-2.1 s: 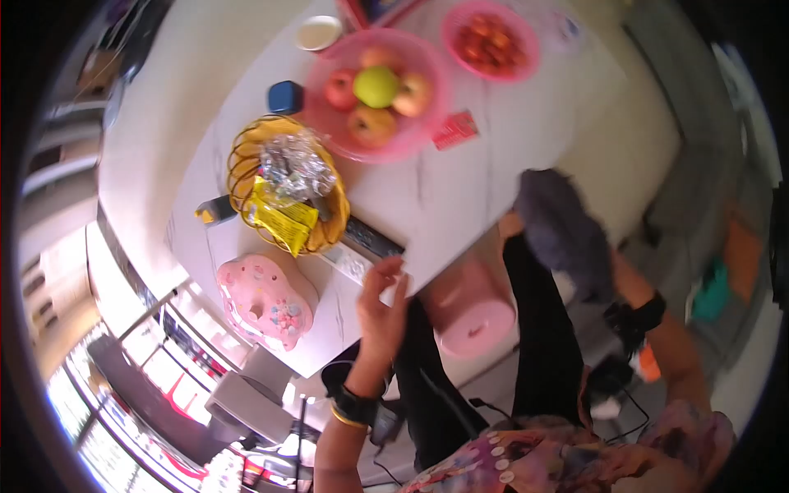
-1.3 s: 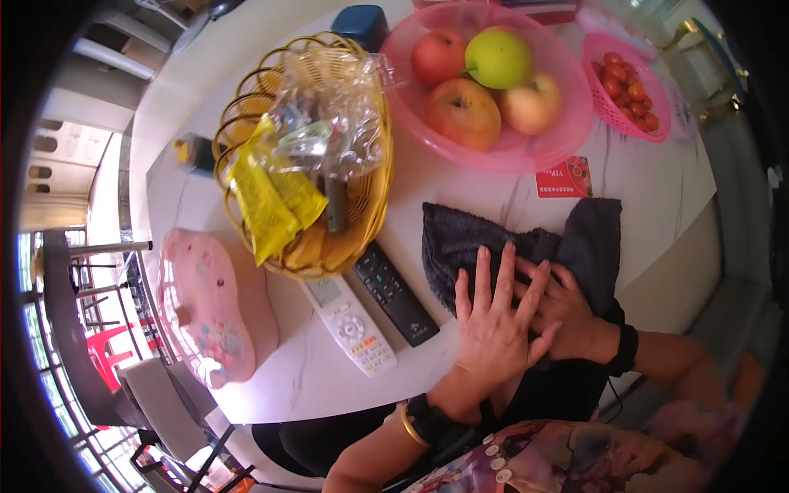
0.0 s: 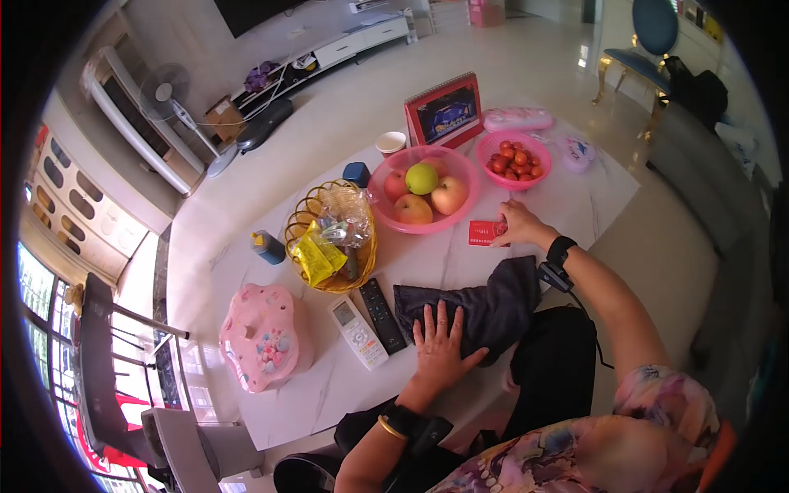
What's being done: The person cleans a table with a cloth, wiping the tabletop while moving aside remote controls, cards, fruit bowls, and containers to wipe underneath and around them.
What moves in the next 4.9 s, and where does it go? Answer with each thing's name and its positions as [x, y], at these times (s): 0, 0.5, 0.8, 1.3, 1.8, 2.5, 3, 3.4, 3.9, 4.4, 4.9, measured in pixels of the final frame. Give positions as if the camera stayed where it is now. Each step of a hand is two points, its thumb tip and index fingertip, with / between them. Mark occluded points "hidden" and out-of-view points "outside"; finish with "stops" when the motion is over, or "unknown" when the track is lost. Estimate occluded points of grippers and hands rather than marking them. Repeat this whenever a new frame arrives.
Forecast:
dark grey cloth: [475, 311] [476, 312] [475, 312] [473, 312] [477, 311] [461, 314] [461, 314] [461, 314] [461, 314] [468, 309] [532, 249]
red card: [488, 233] [556, 217] [575, 195] stops
right hand: [495, 242]/[503, 216] [567, 211]/[571, 197] [498, 210]/[498, 203] [475, 190]/[475, 196] [487, 247]/[484, 251] [460, 319]/[461, 322] [333, 438]/[330, 434] [331, 439]/[311, 428] [372, 383]/[353, 370] [437, 360]/[418, 320] [499, 252]/[494, 229]

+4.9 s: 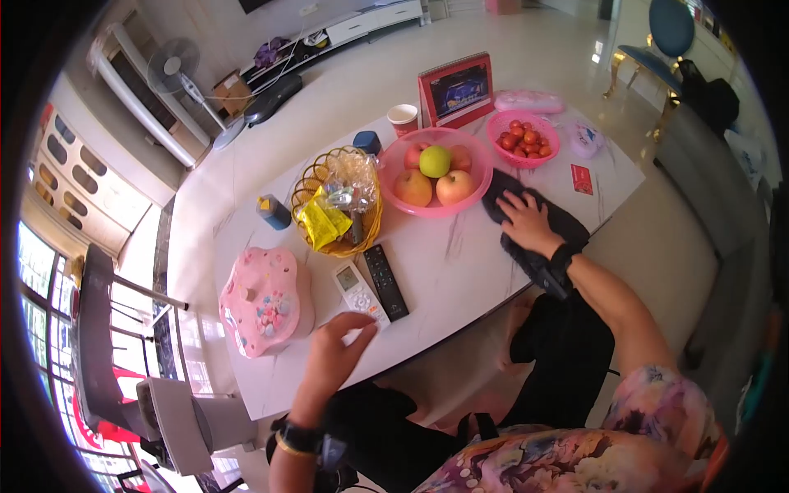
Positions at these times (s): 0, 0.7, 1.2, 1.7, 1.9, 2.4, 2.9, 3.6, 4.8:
dark grey cloth: [536, 228] [528, 225] [513, 226] [508, 238] [502, 230] [503, 225] [510, 242] [492, 250] [471, 259]
black remote control: [386, 282] [386, 282] [386, 282] [386, 282] [386, 282] [386, 282] [386, 282] [378, 281] [350, 332]
left hand: [371, 325]/[369, 320] [427, 207]/[436, 209] [426, 205]/[433, 207] [427, 205]/[432, 203] [429, 204]/[436, 204] [430, 202]/[435, 203] [455, 208]/[455, 204] [402, 287]/[378, 264] [356, 333]/[320, 294]
right hand: [504, 226]/[500, 204] [507, 178]/[502, 161] [487, 175]/[491, 172] [475, 188]/[479, 189] [480, 179]/[484, 181] [481, 176]/[481, 178] [498, 259]/[490, 221] [470, 250]/[469, 221] [440, 283]/[432, 253]

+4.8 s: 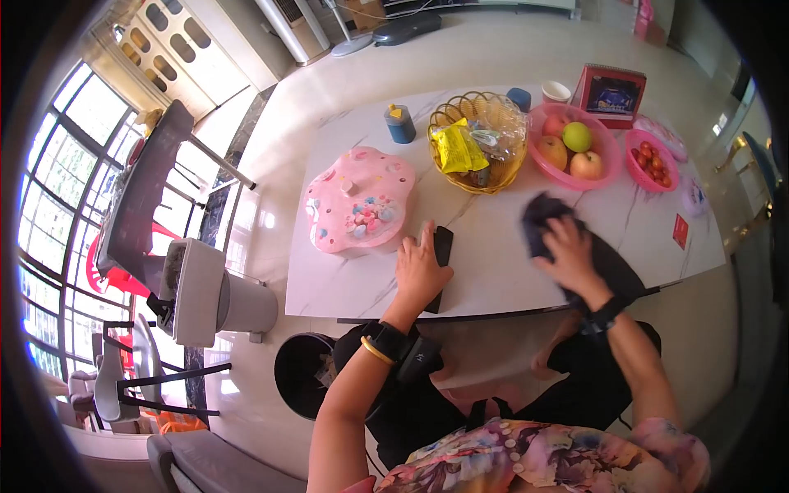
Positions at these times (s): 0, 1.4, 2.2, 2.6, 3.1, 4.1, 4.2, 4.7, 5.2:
dark grey cloth: [577, 250] [444, 206] [506, 249] stops
black remote control: [438, 267] [364, 242] [318, 274] [318, 270] [322, 268] [324, 266] [327, 265] [331, 262] [276, 298]
white remote control: hidden [355, 263] [327, 279] [324, 272] [328, 270] [332, 273] [334, 271] [336, 267] [289, 300]
left hand: [446, 270]/[428, 217] [373, 238]/[357, 206] [308, 256]/[296, 246] [309, 255]/[291, 249] [313, 251]/[296, 243] [314, 249]/[298, 241] [319, 249]/[302, 239] [324, 245]/[304, 236] [260, 285]/[252, 275]
right hand: [539, 259]/[544, 228] [404, 202]/[410, 180] [460, 244]/[475, 215] [400, 261]/[390, 228] [435, 284]/[427, 257] [429, 318]/[426, 282] [429, 332]/[421, 298] [438, 322]/[430, 316] [369, 329]/[366, 325]

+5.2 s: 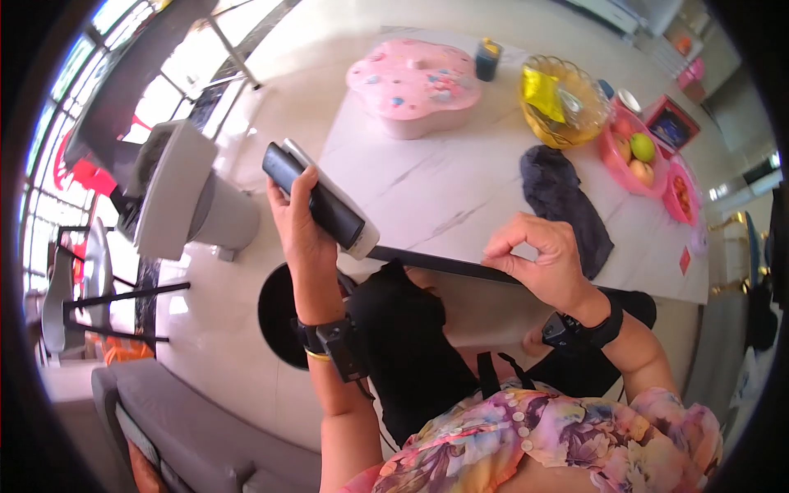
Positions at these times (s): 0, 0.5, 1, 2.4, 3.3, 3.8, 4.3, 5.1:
dark grey cloth: [565, 207] [565, 207] [565, 207] [565, 207] [461, 220] [394, 180] [444, 228] [480, 182]
black remote control: [313, 195] [161, 391] [191, 354] [250, 288] [269, 262] [276, 248] [340, 205] [339, 216]
white remote control: [333, 201] [171, 384] [205, 351] [267, 287] [285, 263] [293, 252] [357, 221] [352, 224]
left hand: [309, 168]/[287, 156] [142, 379]/[131, 362] [175, 341]/[162, 321] [247, 271]/[219, 246] [271, 244]/[244, 221] [274, 227]/[246, 205] [362, 190]/[319, 144] [362, 206]/[321, 162]
right hand: [485, 257]/[491, 250] [285, 333]/[266, 319] [298, 317]/[288, 304] [509, 203]/[519, 164] [460, 238]/[450, 215] [344, 215]/[330, 179] [430, 267]/[414, 245] [435, 189]/[428, 154]

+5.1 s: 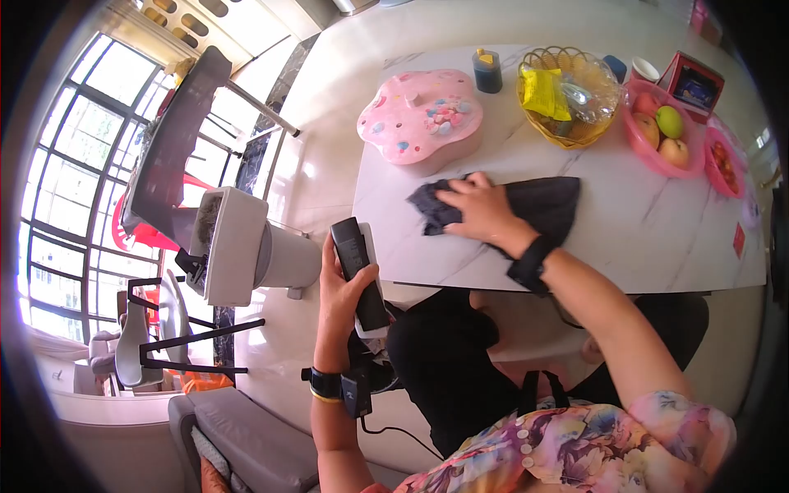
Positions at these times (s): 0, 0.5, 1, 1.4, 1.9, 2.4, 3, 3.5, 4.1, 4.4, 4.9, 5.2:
dark grey cloth: [499, 210] [555, 269] [509, 223] [415, 240] [438, 219] [470, 247] [679, 239] [633, 257] [665, 234] [641, 247] [650, 255] [635, 219]
black remote control: [360, 274] [351, 288] [370, 332] [377, 327] [383, 333] [387, 330] [487, 208] [510, 175] [509, 176] [522, 177] stops
white remote control: [372, 279] [365, 292] [392, 339] [403, 334] [414, 339] [411, 338] [472, 229] [482, 206] hidden hidden hidden hidden
yellow wicker basket with packets: [568, 97] [568, 97] [568, 97] [568, 97] [568, 97] [568, 97] [568, 97] [568, 97] [568, 97] [568, 97] [564, 97] [527, 114]
left hand: [375, 265]/[340, 227] [365, 280]/[335, 241] [374, 332]/[381, 280] [389, 329]/[384, 281] [402, 341]/[392, 279] [405, 336]/[400, 279] [488, 204]/[466, 162] [503, 172]/[476, 133] [503, 175]/[477, 136] [531, 155]/[500, 124] [559, 141]/[559, 131] [498, 188]/[502, 161]
right hand: [454, 226]/[442, 193] [550, 282]/[544, 253] [475, 233]/[474, 206] [384, 272]/[375, 258] [409, 221]/[408, 201] [448, 279]/[440, 259] [661, 219]/[673, 208] [593, 251]/[599, 224] [623, 218]/[631, 200] [591, 253]/[592, 225] [620, 289]/[624, 243] [610, 200]/[618, 169]

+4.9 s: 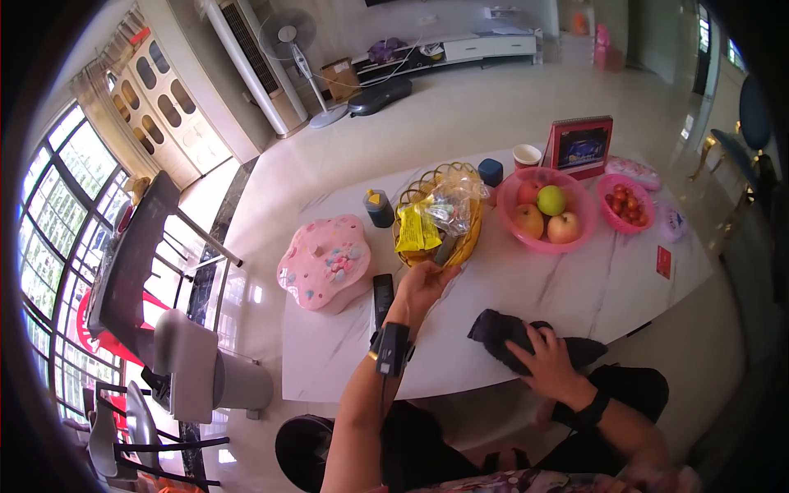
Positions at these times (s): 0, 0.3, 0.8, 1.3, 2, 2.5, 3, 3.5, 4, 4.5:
dark grey cloth: [530, 343] [512, 315] [446, 212] [470, 296] [488, 332] [518, 333] [560, 315] [560, 321] [560, 321] [586, 331]
yellow wicker basket with packets: [439, 222] [387, 262] [343, 298] [342, 301] [366, 298] [418, 277] [429, 274] [441, 269] stops
left hand: [436, 265]/[438, 255] [368, 329]/[375, 304] [327, 373]/[327, 352] [341, 375]/[337, 353] [357, 365]/[361, 344] [406, 334]/[404, 310] [414, 325]/[413, 304] [430, 314]/[431, 297] [536, 379]/[531, 366] [587, 394]/[577, 396]
right hand: [520, 373]/[509, 337] [497, 300]/[499, 271] [446, 194]/[446, 184] [465, 303]/[443, 284] [492, 330]/[463, 312] [510, 321]/[490, 298] [567, 264]/[562, 251] [599, 270]/[602, 263] [580, 265]/[584, 257] [560, 294]/[561, 285]

